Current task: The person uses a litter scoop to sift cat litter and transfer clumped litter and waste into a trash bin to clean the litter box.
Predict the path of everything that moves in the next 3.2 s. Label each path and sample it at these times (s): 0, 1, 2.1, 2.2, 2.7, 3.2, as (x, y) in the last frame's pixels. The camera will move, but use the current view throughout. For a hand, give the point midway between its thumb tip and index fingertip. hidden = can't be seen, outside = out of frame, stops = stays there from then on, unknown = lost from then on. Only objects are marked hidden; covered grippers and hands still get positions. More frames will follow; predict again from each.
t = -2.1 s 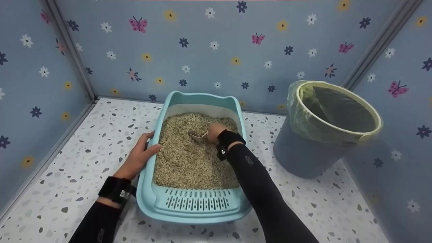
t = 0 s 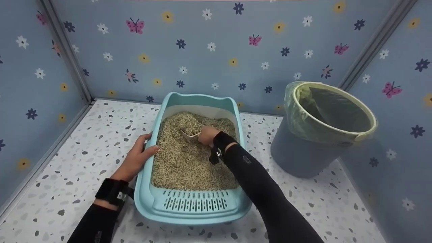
beige slotted litter scoop: (191, 137) (191, 121) (211, 121) (215, 122) (224, 138) (224, 138)
right hand: (199, 137) (197, 131) (219, 130) (223, 132) (234, 143) (236, 144)

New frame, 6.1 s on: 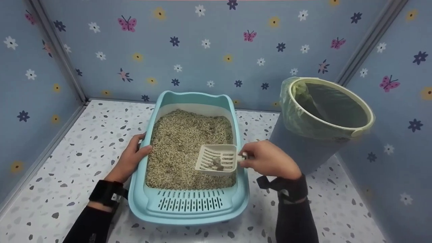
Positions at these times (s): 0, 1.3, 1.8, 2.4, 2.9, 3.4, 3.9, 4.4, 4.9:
beige slotted litter scoop: hidden (220, 159) (215, 155) (215, 152) (235, 134) (270, 105) (306, 87) (324, 91) (326, 96)

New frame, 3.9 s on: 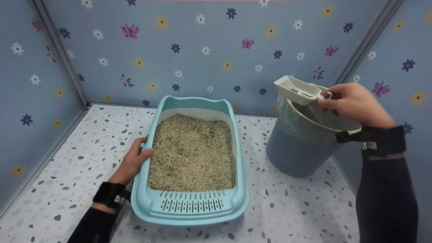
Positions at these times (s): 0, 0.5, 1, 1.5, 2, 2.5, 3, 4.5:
beige slotted litter scoop: (302, 92) (319, 96) (321, 101) (322, 101) (322, 99) (299, 91) (244, 112) (194, 151)
right hand: (314, 102) (329, 106) (332, 108) (336, 106) (336, 104) (313, 100) (259, 114) (206, 153)

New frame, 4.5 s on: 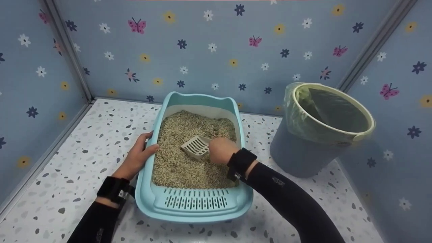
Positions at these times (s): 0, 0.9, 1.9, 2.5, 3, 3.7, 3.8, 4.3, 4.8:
beige slotted litter scoop: (198, 148) (206, 153) stops
left hand: (152, 134) (152, 134) (153, 137) (153, 146) (152, 143) (145, 152) (145, 153) (144, 148) (136, 147)
right hand: (210, 151) (244, 132) (238, 141) (237, 140) (239, 144) (239, 138) (240, 136) (241, 139) (245, 143)

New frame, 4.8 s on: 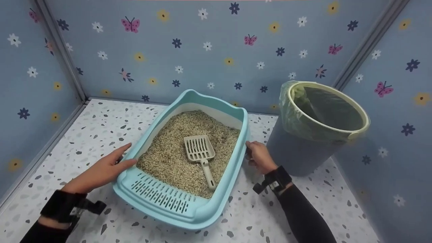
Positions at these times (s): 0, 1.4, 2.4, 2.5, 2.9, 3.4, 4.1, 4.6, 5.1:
light blue litter box: (187, 158) (187, 159) (187, 157) (186, 157) (188, 154) (189, 152) stops
left hand: (130, 148) (118, 156) (121, 153) (122, 154) (123, 144) (123, 145) (123, 141) (124, 151) (124, 145)
right hand: (241, 142) (249, 138) (252, 143) (252, 143) (255, 151) (255, 148) (255, 155) (253, 147) (256, 154)

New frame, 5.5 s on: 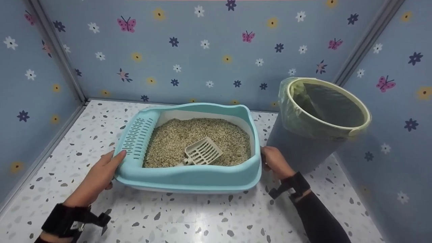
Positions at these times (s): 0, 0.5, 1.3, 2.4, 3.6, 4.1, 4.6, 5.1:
light blue litter box: (190, 149) (190, 150) (191, 150) (193, 151) (196, 151) (198, 152) stops
left hand: (123, 147) (121, 148) (118, 151) (122, 147) (140, 143) (146, 140) (153, 140) (153, 140)

